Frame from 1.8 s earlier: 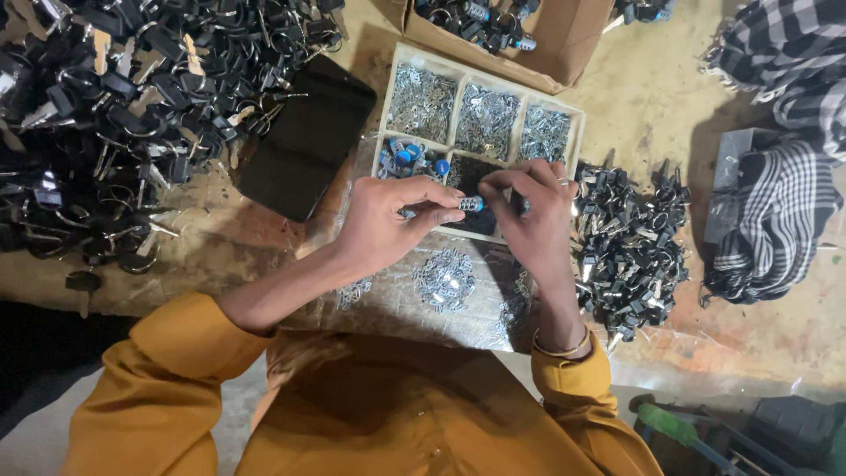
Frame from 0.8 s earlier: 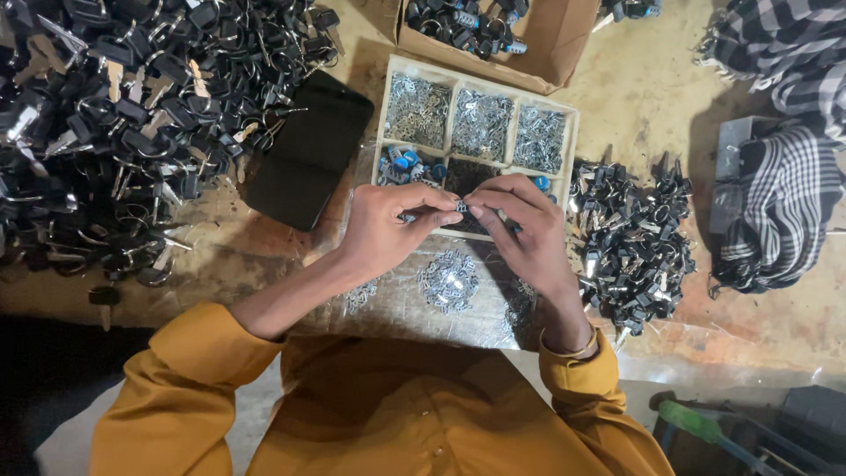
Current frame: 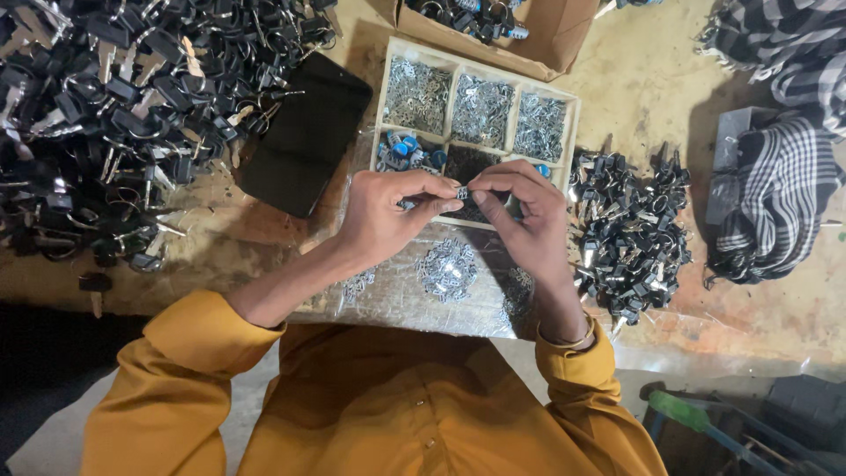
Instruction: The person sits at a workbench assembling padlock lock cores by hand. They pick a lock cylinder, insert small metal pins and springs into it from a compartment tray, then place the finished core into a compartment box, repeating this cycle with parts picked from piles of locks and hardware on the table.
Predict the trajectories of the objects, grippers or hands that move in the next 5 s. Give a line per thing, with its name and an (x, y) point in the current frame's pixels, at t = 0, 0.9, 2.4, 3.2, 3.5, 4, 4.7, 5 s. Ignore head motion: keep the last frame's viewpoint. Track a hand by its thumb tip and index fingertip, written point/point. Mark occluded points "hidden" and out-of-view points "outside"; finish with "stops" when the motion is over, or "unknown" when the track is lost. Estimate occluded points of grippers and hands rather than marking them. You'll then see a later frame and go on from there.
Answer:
blue-capped lock cylinder: (461, 192) (441, 301) (411, 338) (414, 335) (412, 337) (336, 337) (378, 340) (387, 341)
left hand: (452, 202)/(450, 190) (426, 305)/(426, 297) (408, 350)/(405, 331) (406, 348)/(406, 330) (402, 352)/(405, 337) (326, 354)/(323, 336) (370, 355)/(368, 336) (379, 357)/(375, 336)
right hand: (476, 194)/(474, 182) (514, 284)/(519, 260) (472, 355)/(484, 336) (434, 344)/(440, 338) (423, 346)/(431, 338) (366, 338)/(367, 314) (413, 352)/(414, 341) (417, 353)/(421, 347)

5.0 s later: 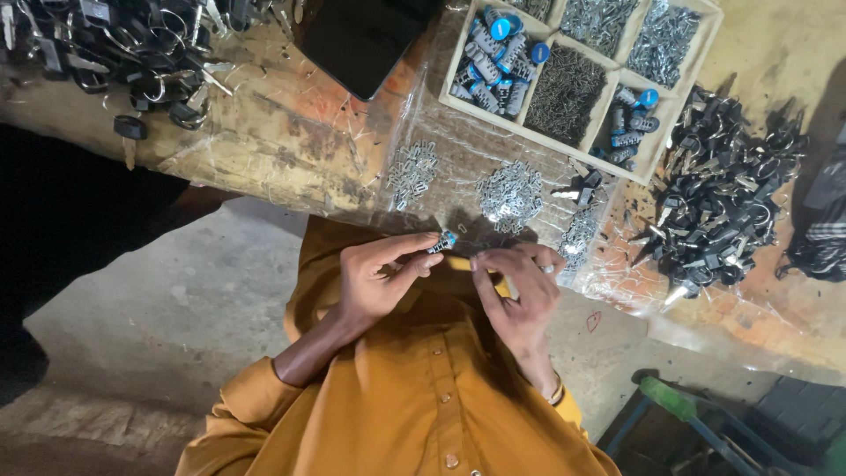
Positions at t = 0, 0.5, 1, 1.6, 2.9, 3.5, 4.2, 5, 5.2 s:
blue-capped lock cylinder: (443, 243) (437, 243) (433, 246) (461, 252) (474, 261) (468, 255) (466, 253) (462, 255) (458, 251)
left hand: (430, 259)/(432, 234) (428, 261)/(427, 240) (422, 260)/(423, 242) (449, 266)/(452, 249) (452, 268)/(464, 254) (451, 264)/(456, 248) (456, 266)/(457, 248) (446, 266)/(451, 249) (441, 261)/(447, 246)
right hand: (473, 263)/(483, 256) (452, 249)/(463, 246) (456, 264)/(464, 243) (499, 264)/(503, 256) (548, 264)/(569, 249) (525, 285)/(556, 256) (493, 283)/(498, 277) (488, 267)/(504, 251) (488, 274)/(514, 253)

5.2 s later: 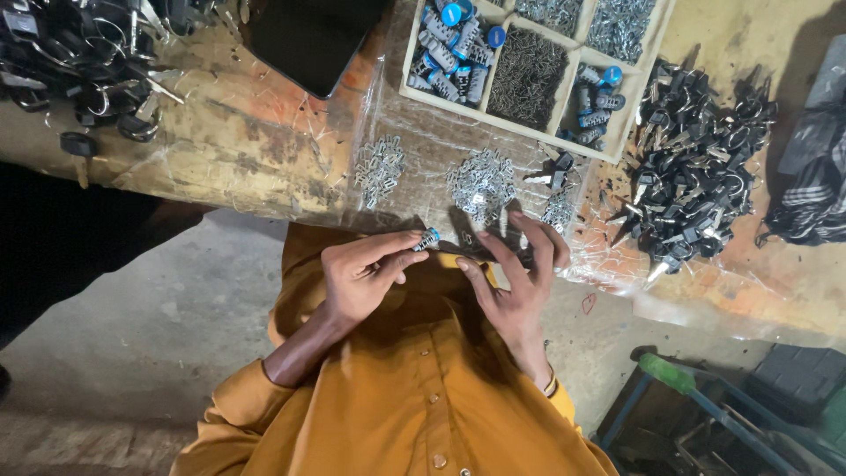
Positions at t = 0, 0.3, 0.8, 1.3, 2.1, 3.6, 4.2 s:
blue-capped lock cylinder: (426, 239) (428, 240) (429, 241) (424, 242) (378, 235) (450, 264) (450, 256)
bunch of black-headed keys: (555, 171) (555, 171) (555, 171) (555, 171) (555, 171) (566, 185) (482, 256)
left hand: (409, 251)/(413, 235) (411, 252)/(415, 237) (415, 254)/(417, 235) (408, 258)/(412, 242) (367, 253)/(363, 236) (454, 273)/(452, 249) (451, 260)/(450, 244)
right hand: (457, 260)/(481, 236) (459, 263)/(483, 233) (460, 259)/(464, 249) (432, 261)/(441, 250) (422, 258)/(415, 248) (560, 204)/(579, 186) (474, 266)/(483, 249)

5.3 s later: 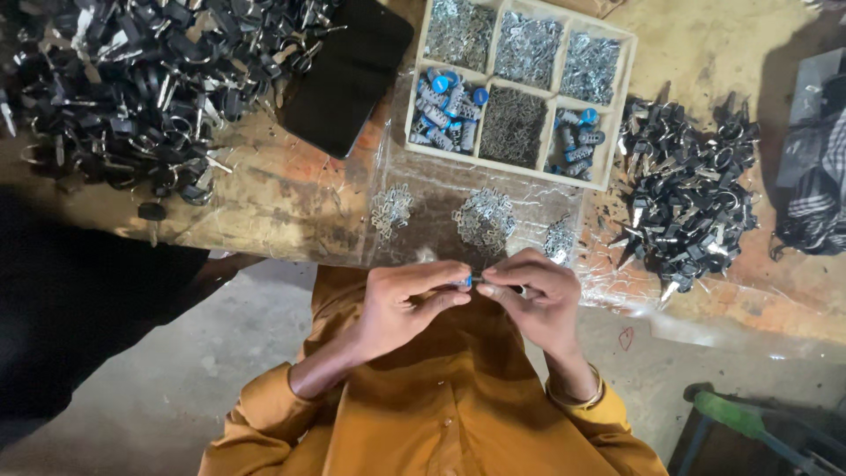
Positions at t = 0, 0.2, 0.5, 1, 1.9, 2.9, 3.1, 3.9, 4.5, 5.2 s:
blue-capped lock cylinder: hidden hidden hidden hidden hidden hidden (611, 99) (508, 89) (520, 69) (520, 76)
bunch of black-headed keys: hidden hidden hidden hidden hidden (646, 213) (601, 217) (553, 192) (553, 192) hidden
left hand: (457, 298)/(461, 272) (462, 295)/(464, 277) (466, 310)/(453, 287) (459, 303)/(446, 287) (501, 241)/(503, 227) (578, 135)/(582, 138) (593, 121)/(591, 113) (499, 103)/(507, 75) (509, 86)/(514, 60) (516, 92)/(517, 65)
right hand: (484, 289)/(492, 276) (478, 295)/(483, 282) (489, 300)/(485, 284) outside (630, 195)/(644, 183) (668, 206)/(681, 223) (590, 209)/(605, 194) (523, 118)/(532, 104) (540, 82)/(551, 72) (540, 72)/(540, 62)

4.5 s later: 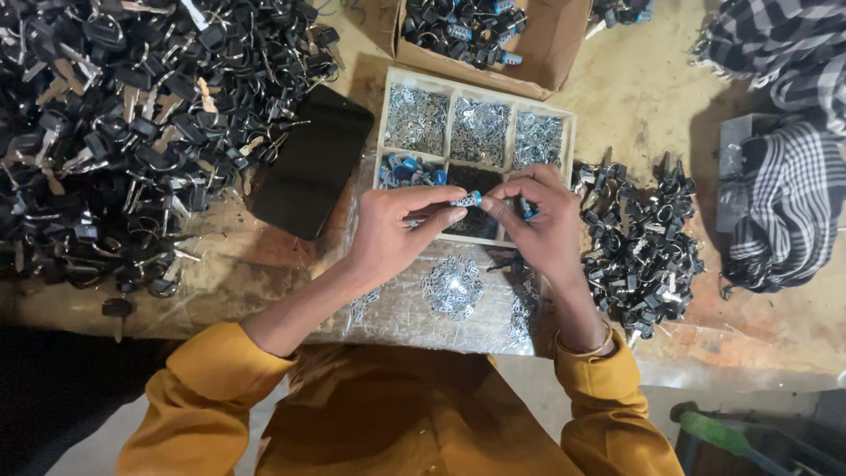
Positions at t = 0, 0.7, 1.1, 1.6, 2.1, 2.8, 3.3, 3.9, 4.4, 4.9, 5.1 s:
right hand: (486, 202)/(494, 194) (484, 199)/(483, 191) (477, 204)/(473, 194) (474, 203)/(470, 195) (481, 206)/(483, 191) (478, 204)/(476, 195) (476, 203)/(476, 193) (502, 188)/(507, 175) (489, 203)/(537, 159) (491, 201)/(499, 174) (503, 190)/(507, 162)

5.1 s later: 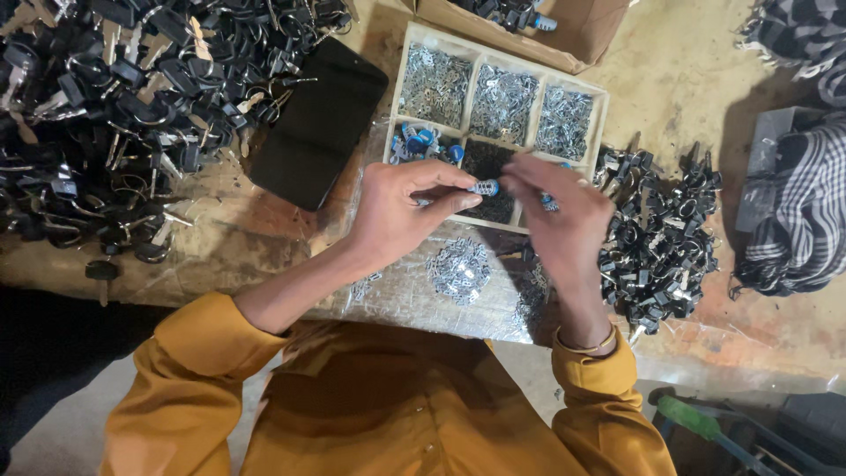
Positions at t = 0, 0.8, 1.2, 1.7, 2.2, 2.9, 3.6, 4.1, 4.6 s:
blue-capped lock cylinder: (484, 188) (486, 188) (486, 187) (480, 187) (485, 185) (483, 194) (483, 194) (468, 258) (427, 367)
left hand: (471, 200)/(471, 183) (471, 199)/(474, 179) (471, 198)/(474, 181) (469, 198)/(472, 181) (467, 195)/(471, 182) (470, 205)/(475, 187) (468, 203)/(471, 189) (447, 266)/(449, 251) (418, 375)/(419, 354)
right hand: (513, 181)/(521, 151) (510, 178)/(514, 173) (503, 185)/(501, 177) (497, 188)/(492, 176) (506, 180)/(511, 172) (496, 189)/(526, 151) (551, 226)/(557, 213) (511, 313)/(525, 304) (499, 363)/(523, 342)

